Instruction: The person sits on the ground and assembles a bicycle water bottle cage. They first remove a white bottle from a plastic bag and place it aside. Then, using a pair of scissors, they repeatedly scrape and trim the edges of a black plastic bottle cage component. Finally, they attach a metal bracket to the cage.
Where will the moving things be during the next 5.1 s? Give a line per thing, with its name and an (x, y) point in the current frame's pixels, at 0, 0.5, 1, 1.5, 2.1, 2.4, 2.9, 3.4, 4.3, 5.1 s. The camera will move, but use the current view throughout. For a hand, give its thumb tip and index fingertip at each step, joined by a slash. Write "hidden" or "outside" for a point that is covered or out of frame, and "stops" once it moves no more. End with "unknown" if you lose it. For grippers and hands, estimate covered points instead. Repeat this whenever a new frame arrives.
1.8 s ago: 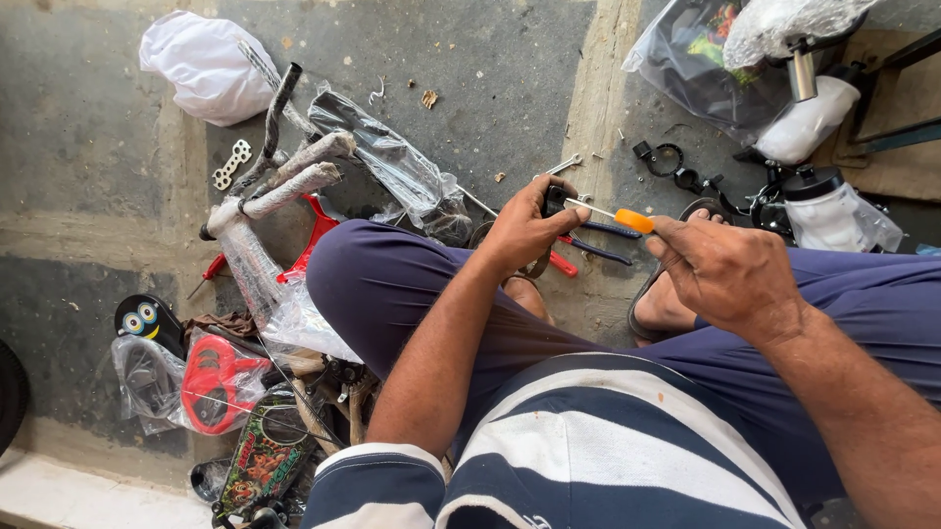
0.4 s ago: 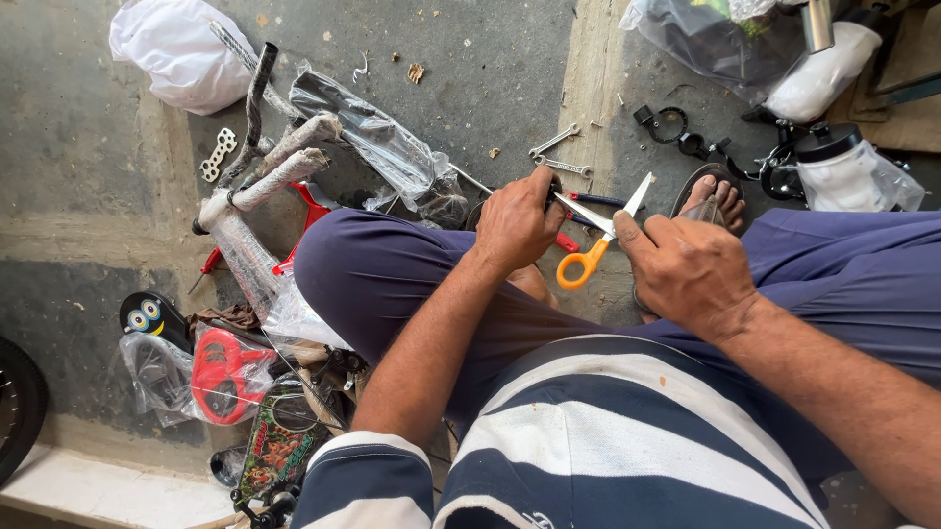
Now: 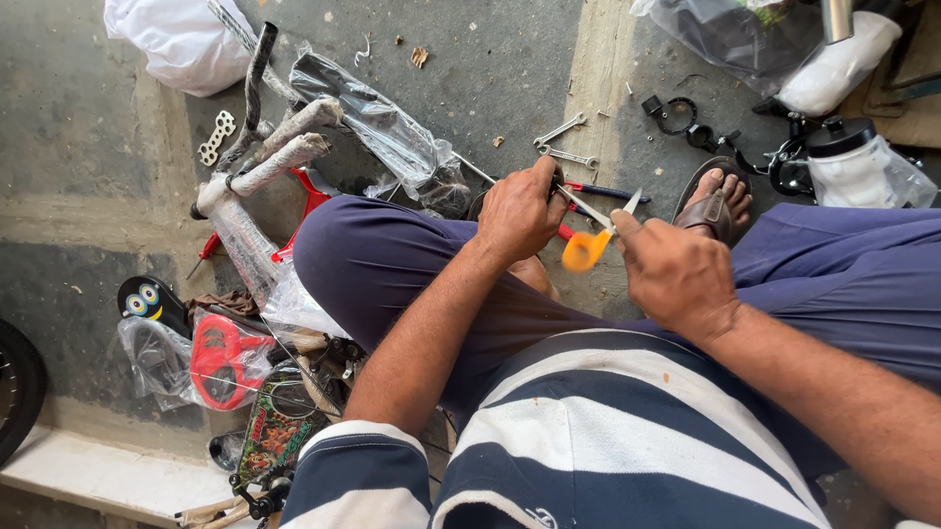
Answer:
orange-handled scissors: (610, 231) (604, 226) (599, 225) (594, 228) (604, 202) (618, 201) (620, 212) (615, 220) (626, 202) (623, 206)
left hand: (563, 196)/(547, 185) (555, 199)/(539, 192) (548, 198)/(534, 190) (549, 193)/(534, 185) (564, 182)/(546, 161) (572, 179)/(557, 142) (573, 190)/(566, 158) (572, 189)/(569, 157) (573, 179)/(568, 144) (573, 181)/(569, 145)
right hand: (622, 240)/(615, 211) (617, 242)/(609, 222) (613, 241)/(608, 218) (615, 239)/(604, 213) (620, 225)/(623, 202) (619, 227)/(639, 184) (638, 229)/(634, 216) (633, 224)/(638, 219) (631, 232)/(645, 204) (644, 220)/(654, 196)

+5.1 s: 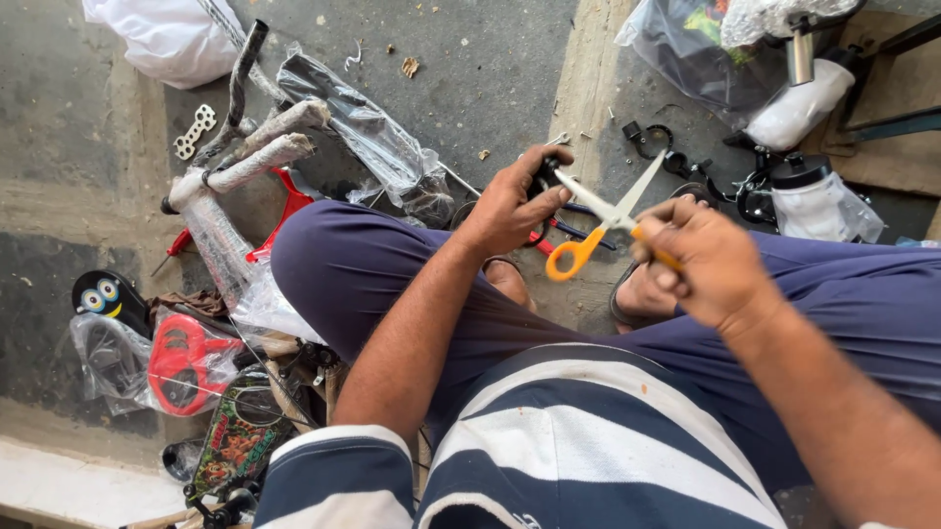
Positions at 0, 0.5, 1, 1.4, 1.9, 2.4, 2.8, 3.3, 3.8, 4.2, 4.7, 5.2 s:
orange-handled scissors: (616, 217) (630, 202) (643, 203) (626, 216) (641, 209) (625, 210) (606, 217) (611, 231) (613, 230) (626, 233) (633, 230) (637, 228)
black plastic clamp bracket: (545, 176) (542, 171) (522, 167) (514, 168) (522, 170) (535, 176) (544, 191) (552, 191) (558, 193) stops
left hand: (570, 191)/(567, 156) (565, 182)/(567, 148) (552, 185)/(557, 135) (550, 180)/(540, 128) (560, 185)/(553, 143) (570, 195)/(567, 153) (581, 208)/(573, 169) (578, 206)/(566, 176) (583, 210)/(573, 185) (583, 214)/(574, 188) (586, 214)/(578, 184) (594, 213)/(581, 182)
right hand: (636, 231)/(645, 209) (660, 213)/(643, 227) (666, 229)/(648, 228) (647, 240)/(633, 236) (659, 233)/(652, 224) (641, 235)/(647, 213) (634, 247)/(637, 215) (619, 256)/(621, 242) (613, 291)/(626, 238) (647, 244)/(641, 247) (666, 236)/(671, 231) (664, 251)/(667, 254)

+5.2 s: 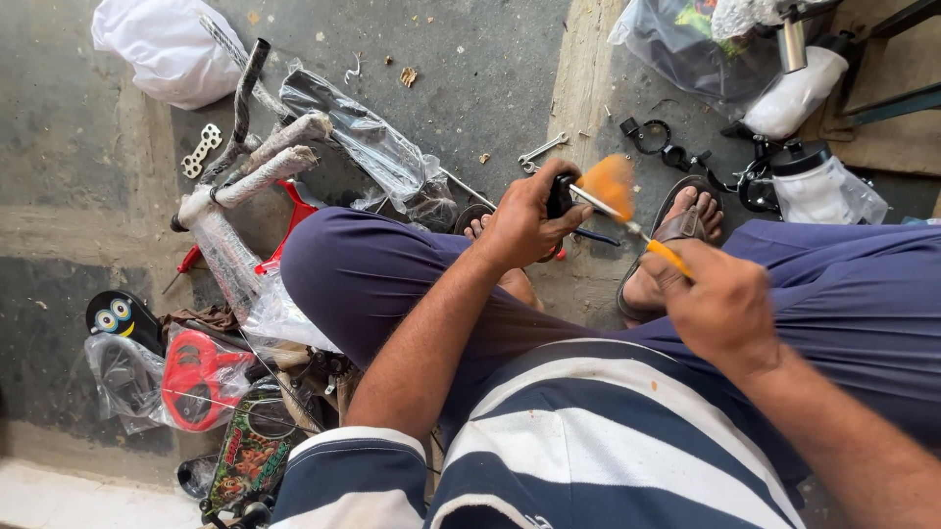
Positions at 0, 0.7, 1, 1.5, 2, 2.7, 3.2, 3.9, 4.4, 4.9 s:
orange-handled scissors: (632, 226) (667, 226) (654, 233) (665, 237) (633, 238) (627, 252) (625, 251) (626, 246) (626, 249) (634, 247)
black plastic clamp bracket: (560, 195) (526, 169) (537, 180) (549, 187) (563, 202) stops
left hand: (590, 213)/(576, 183) (561, 176)/(552, 143) (567, 195)/(567, 153) (587, 216)/(584, 171) (586, 225)/(585, 186) (588, 219)/(581, 184) (589, 223)/(582, 189) (589, 216)/(579, 180) (588, 216)/(581, 179) (583, 208)/(579, 173)
right hand: (660, 248)/(663, 251) (717, 250)/(672, 277) (694, 261)/(657, 283) (683, 272)/(668, 266) (658, 268)/(666, 241) (638, 269)/(650, 248) (633, 272)/(647, 241) (630, 280)/(652, 250) (653, 260)/(660, 247) (664, 261)/(642, 265)

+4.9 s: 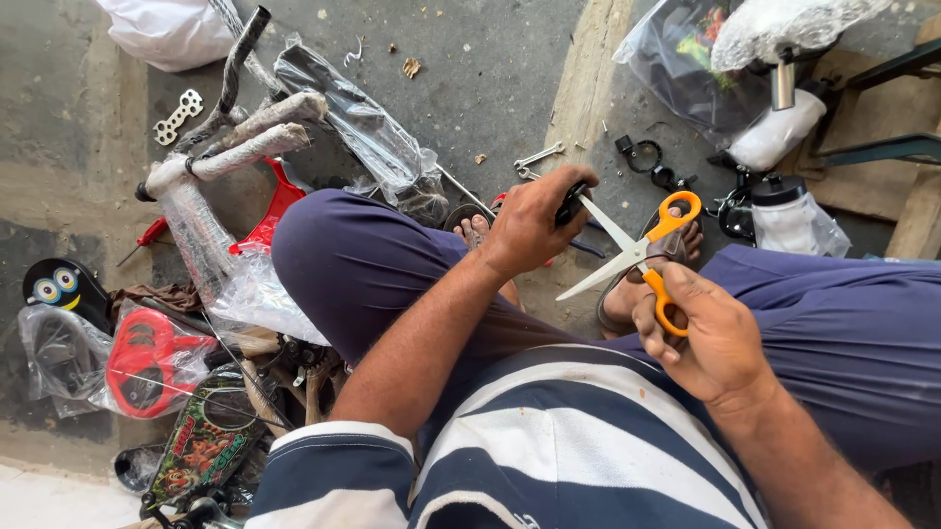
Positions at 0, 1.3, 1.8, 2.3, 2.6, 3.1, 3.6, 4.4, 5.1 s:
orange-handled scissors: (637, 253) (640, 272) (668, 270) (673, 266) (672, 265) (650, 247) (656, 244) (658, 246) (645, 242)
black plastic clamp bracket: (570, 203) (537, 177) (554, 169) (567, 171) (569, 178) (573, 191) (573, 194) (583, 207) (579, 196)
left hand: (589, 212)/(589, 177) (576, 187)/(574, 146) (563, 167)/(573, 139) (593, 194)/(564, 172) (598, 201)/(583, 165) (603, 220)/(594, 166) (606, 225)/(597, 172) (607, 236)/(605, 182) (609, 225)/(602, 174)
right hand: (666, 268)/(643, 271) (696, 296)/(666, 289) (725, 292)/(693, 286) (732, 287)/(700, 282) (729, 286)/(698, 280) (682, 269)/(680, 254) (679, 264)/(683, 247) (676, 268)/(681, 249) (662, 269)/(677, 241)

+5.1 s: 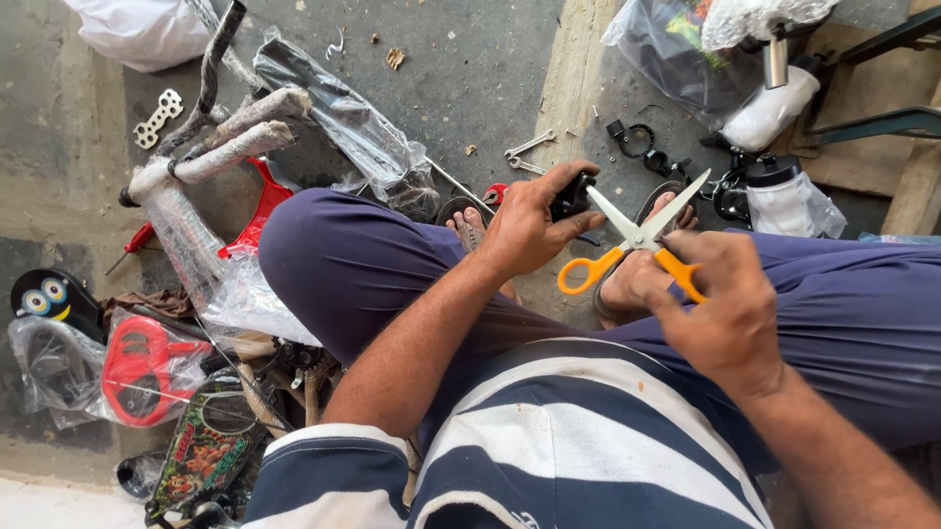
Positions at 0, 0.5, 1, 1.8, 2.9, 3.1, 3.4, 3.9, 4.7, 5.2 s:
orange-handled scissors: (640, 240) (644, 240) (638, 247) (652, 246) (665, 256) (663, 253) (656, 215) (599, 170) (655, 133) (571, 239)
black plastic clamp bracket: (572, 194) (576, 193) (577, 197) (565, 182) (543, 173) (546, 176) (539, 172) (543, 171) (544, 163) (535, 158)
left hand: (603, 222)/(595, 171) (604, 217)/(599, 163) (604, 220)/(598, 166) (598, 206)/(583, 152) (581, 192)/(570, 161) (577, 200)/(574, 165) (567, 188)/(566, 159) (570, 175)/(553, 155) (571, 173)/(545, 134) (558, 145)/(537, 123)
right hand: (657, 267)/(671, 239) (653, 261)/(636, 264) (658, 268)/(663, 251) (696, 267)/(656, 274) (707, 282)/(675, 276) (705, 279)/(675, 273) (684, 242)/(666, 243) (629, 189)/(624, 189) (676, 183)/(671, 175) (573, 240)/(583, 230)

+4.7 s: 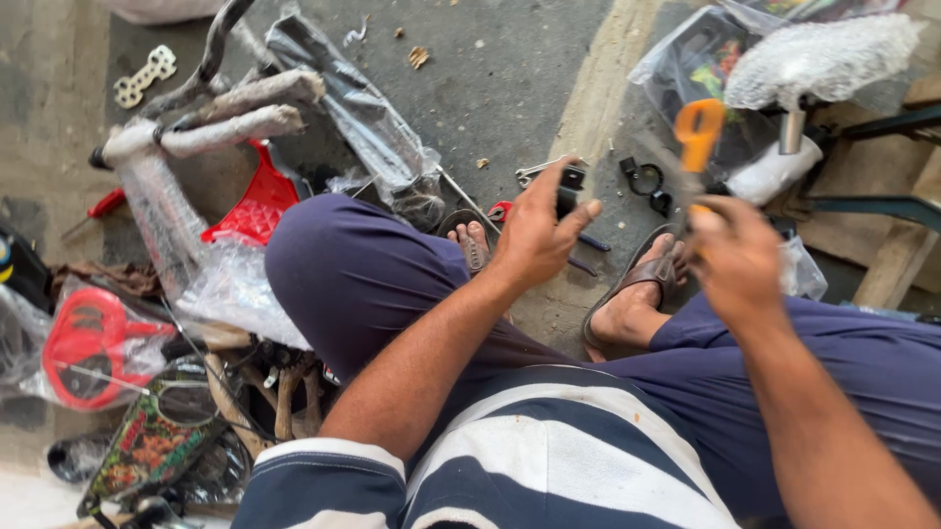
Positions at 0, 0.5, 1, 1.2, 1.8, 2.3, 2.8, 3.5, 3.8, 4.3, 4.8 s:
orange-handled scissors: (691, 179) (567, 257) (575, 277) stops
black plastic clamp bracket: (569, 190) (561, 183) (575, 187) (574, 185) (576, 188) (555, 188) (566, 193) (577, 185) (594, 199) (609, 213) (622, 220)
small silver screw: (590, 154) (590, 154) hidden hidden hidden hidden hidden hidden (630, 199) (629, 207) hidden
left hand: (596, 204)/(573, 159) (588, 174)/(564, 145) (600, 194)/(589, 169) (593, 193)/(579, 167) (587, 188)/(569, 169) (573, 196)/(543, 166) (580, 196)/(554, 174) (594, 198)/(575, 165) (613, 217)/(595, 183) (621, 238)/(613, 196) (626, 246)/(630, 200)
right hand: (693, 224)/(686, 215) (566, 254)/(576, 244) (591, 193)/(589, 190) (587, 205)/(586, 200) (580, 221)/(581, 212) (589, 198)/(589, 194) (571, 217)/(574, 211) (632, 147)/(634, 140) (642, 203)/(638, 188) (635, 214)/(639, 199) (645, 219)/(643, 195)

